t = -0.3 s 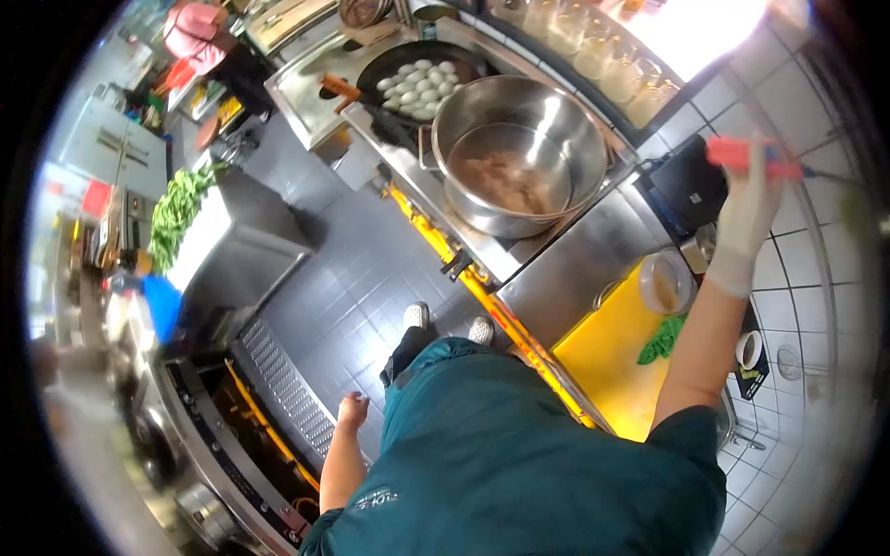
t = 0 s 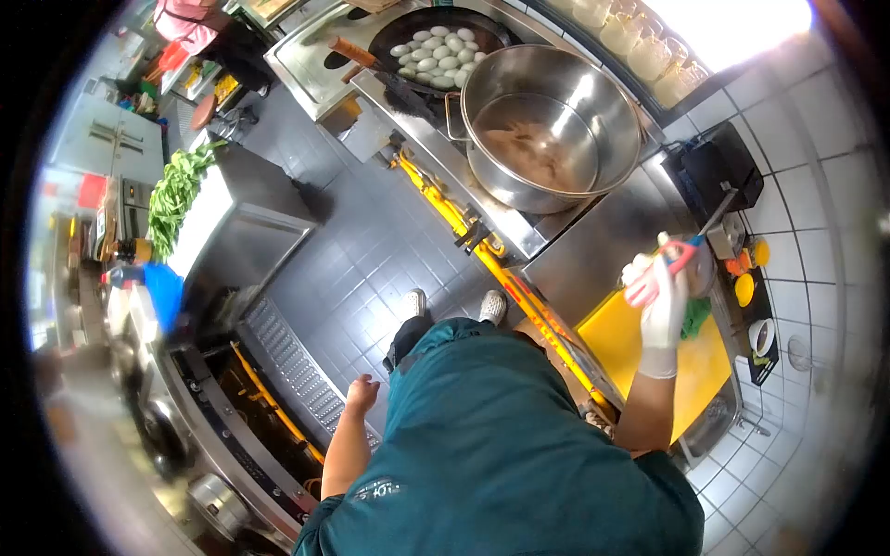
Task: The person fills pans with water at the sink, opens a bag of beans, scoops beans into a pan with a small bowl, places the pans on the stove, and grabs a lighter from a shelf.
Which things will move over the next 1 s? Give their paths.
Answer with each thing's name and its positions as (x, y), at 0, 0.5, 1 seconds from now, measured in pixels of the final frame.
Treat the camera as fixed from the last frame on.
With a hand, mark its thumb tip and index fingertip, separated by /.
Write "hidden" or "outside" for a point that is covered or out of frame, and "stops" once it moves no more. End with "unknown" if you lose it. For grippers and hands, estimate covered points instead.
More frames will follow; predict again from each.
red and blue long-neck lighter: (684, 254) (514, 336) (494, 380)
left hand: (377, 384)/(369, 377) (340, 277)/(339, 263) (327, 305)/(328, 293)
right hand: (659, 258)/(663, 237) (514, 342)/(512, 342) (481, 387)/(484, 387)

